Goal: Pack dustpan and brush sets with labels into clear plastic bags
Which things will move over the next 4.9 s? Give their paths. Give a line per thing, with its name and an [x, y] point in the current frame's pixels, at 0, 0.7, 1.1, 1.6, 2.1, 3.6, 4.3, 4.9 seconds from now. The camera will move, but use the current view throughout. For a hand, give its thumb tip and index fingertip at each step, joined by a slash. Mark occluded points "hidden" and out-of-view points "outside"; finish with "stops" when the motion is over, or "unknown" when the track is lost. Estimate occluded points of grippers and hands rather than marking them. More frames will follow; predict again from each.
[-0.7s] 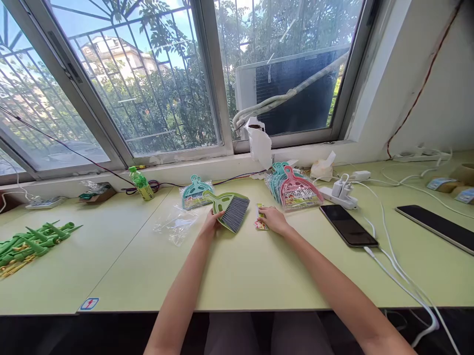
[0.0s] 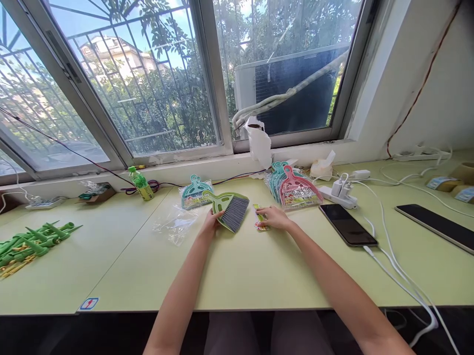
green dustpan and brush set: [230, 211] [233, 212] [238, 211] [240, 208] [240, 205] [238, 211] stops
colorful label card: [260, 218] [264, 201] [246, 224] [249, 220] [248, 209] stops
clear plastic bag: [176, 226] [176, 226] [176, 226] [176, 226] [176, 226] [183, 234] [194, 214] [194, 201]
left hand: [226, 211]/[221, 206] [228, 212]/[226, 208] [233, 210]/[228, 206] [243, 218]/[231, 205] [241, 217]/[230, 204] [210, 218]/[211, 222] [210, 208]/[212, 216] [210, 208]/[211, 195]
right hand: [258, 225]/[255, 214] [260, 199]/[261, 199] [241, 222]/[241, 208] [246, 215]/[250, 199] [255, 208]/[263, 195] [247, 213]/[250, 210] stops

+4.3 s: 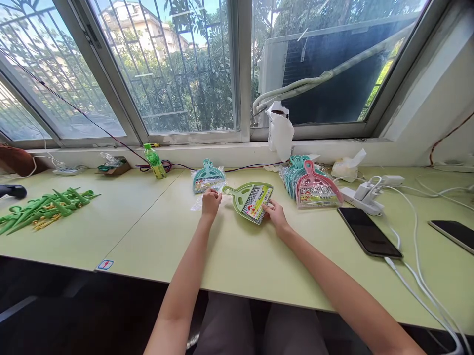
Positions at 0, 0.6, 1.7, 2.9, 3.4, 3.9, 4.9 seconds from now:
green dustpan and brush set: [250, 201] [250, 200] [256, 191] [256, 195] stops
colorful label card: [258, 202] [258, 201] [262, 196] [266, 196] [264, 200] stops
clear plastic bag: [205, 197] [207, 185] [242, 173] [252, 180] [253, 184] [257, 181] [254, 184]
left hand: [221, 194]/[222, 202] [221, 194]/[223, 181] [205, 182]/[187, 182] [252, 203]/[252, 199] [257, 211]/[257, 199] [256, 211]/[255, 196] [242, 193]/[250, 195]
right hand: [260, 203]/[262, 201] [260, 204]/[262, 201] [265, 199]/[267, 197] [269, 199]/[273, 192] [265, 204]/[273, 200] [270, 199]/[282, 193] [264, 200]/[271, 197]

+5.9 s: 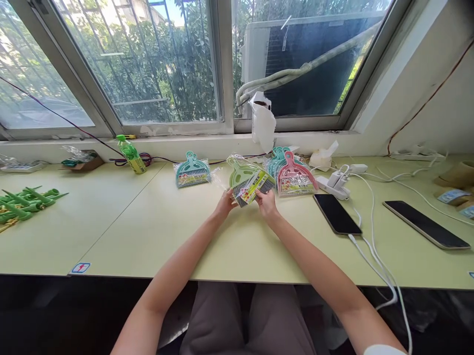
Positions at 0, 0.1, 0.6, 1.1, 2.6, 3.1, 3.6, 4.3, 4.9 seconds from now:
green dustpan and brush set: [249, 182] [246, 182] [246, 184] [235, 198] [232, 201] [232, 203] [230, 203] [241, 187] [246, 183]
colorful label card: [253, 186] [249, 188] [252, 191] [240, 197] [238, 200] [238, 205] [236, 204] [245, 189] [252, 187]
clear plastic bag: [241, 174] [239, 175] [236, 179] [217, 198] [218, 204] [215, 208] [215, 208] [235, 176] [242, 172]
left hand: [235, 189]/[240, 188] [239, 193]/[240, 189] [242, 194]/[223, 181] [235, 194]/[228, 181] [222, 188]/[225, 182] [231, 190]/[235, 189] [230, 192]/[235, 191] [215, 185]/[197, 179] [247, 197]/[247, 195]
right hand: [255, 190]/[262, 187] [253, 192]/[259, 187] [254, 194]/[259, 188] [243, 199]/[244, 191] [242, 201]/[241, 191] [241, 203]/[239, 193] [238, 204]/[237, 193] [250, 191]/[252, 185] [255, 189]/[258, 183]

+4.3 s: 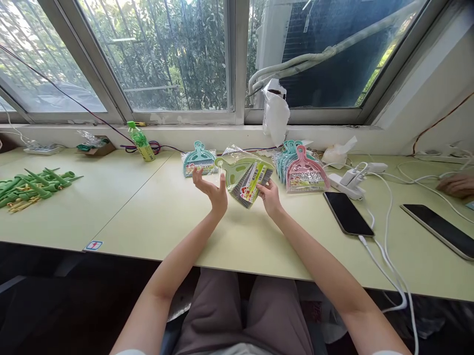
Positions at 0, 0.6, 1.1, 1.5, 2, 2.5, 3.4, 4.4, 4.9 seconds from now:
clear plastic bag: [243, 168] [250, 164] [250, 166] [251, 166] [249, 168] [250, 168] [252, 170] [253, 174] [250, 174]
left hand: [222, 175]/[204, 168] [254, 190]/[254, 188] [249, 187]/[247, 185] [252, 191]/[248, 183] [249, 188]/[245, 182] [248, 188]/[245, 182] [252, 190]/[248, 182] [248, 186]/[247, 182] [246, 188]/[245, 183]

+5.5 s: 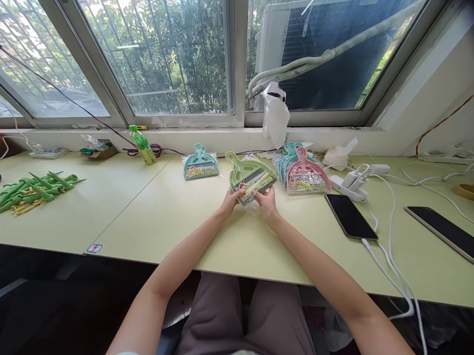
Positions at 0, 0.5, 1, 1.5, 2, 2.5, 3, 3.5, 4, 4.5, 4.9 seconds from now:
green dustpan and brush set: [251, 178] [251, 177] [252, 177] [250, 178] [251, 179] [240, 178] [239, 182] [239, 184] [242, 182] stops
colorful label card: [256, 184] [256, 183] [255, 183] [255, 185] [256, 186] [243, 184] [242, 186] [241, 188] [244, 188] [245, 187] [246, 191]
clear plastic bag: [251, 178] [251, 177] [252, 177] [250, 179] [251, 181] [240, 184] [239, 184] [240, 186] [242, 184] stops
left hand: [247, 191]/[245, 184] [248, 190]/[246, 185] [248, 190]/[247, 186] [248, 191]/[244, 185] [250, 193]/[248, 186] [234, 189]/[235, 183] [229, 189]/[231, 184] [232, 192]/[234, 188] [235, 198]/[237, 192] stops
right hand: [252, 190]/[263, 183] [252, 190]/[263, 184] [254, 190]/[263, 184] [255, 189]/[261, 185] [257, 189]/[263, 184] [265, 185]/[261, 184] [262, 184]/[260, 182] [263, 183]/[259, 183] [265, 181]/[260, 181] [264, 183]/[263, 181] [260, 187]/[261, 179]

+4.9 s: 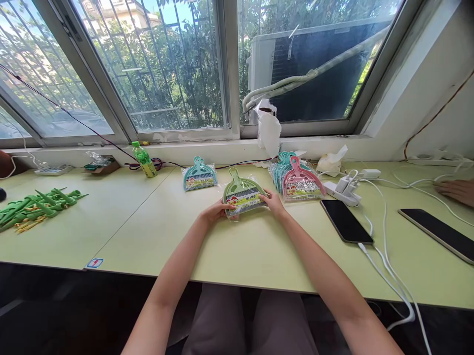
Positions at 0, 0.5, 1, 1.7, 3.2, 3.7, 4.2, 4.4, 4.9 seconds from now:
green dustpan and brush set: [242, 194] [251, 190] [250, 191] [247, 187] [243, 190] [244, 190] [207, 181] [192, 180] [198, 175]
colorful label card: [244, 200] [252, 195] [250, 196] [247, 194] [244, 198] [246, 197] [210, 186] [195, 185] [200, 181]
clear plastic bag: [242, 196] [251, 191] [250, 192] [247, 189] [243, 192] [244, 192] [207, 182] [192, 180] [198, 176]
left hand: [236, 209]/[238, 203] [244, 202]/[241, 187] [238, 196]/[238, 199] [234, 194]/[233, 193] [236, 195]/[233, 192] [236, 195]/[232, 192] [200, 187]/[199, 185] [187, 187]/[184, 187] [190, 180]/[180, 179]
right hand: [258, 196]/[258, 188] [266, 195]/[267, 190] [266, 195]/[267, 190] [262, 191]/[265, 185] [258, 195]/[256, 193] [259, 196]/[259, 193] [251, 199]/[251, 192] [246, 203]/[243, 199] [246, 207]/[242, 203]

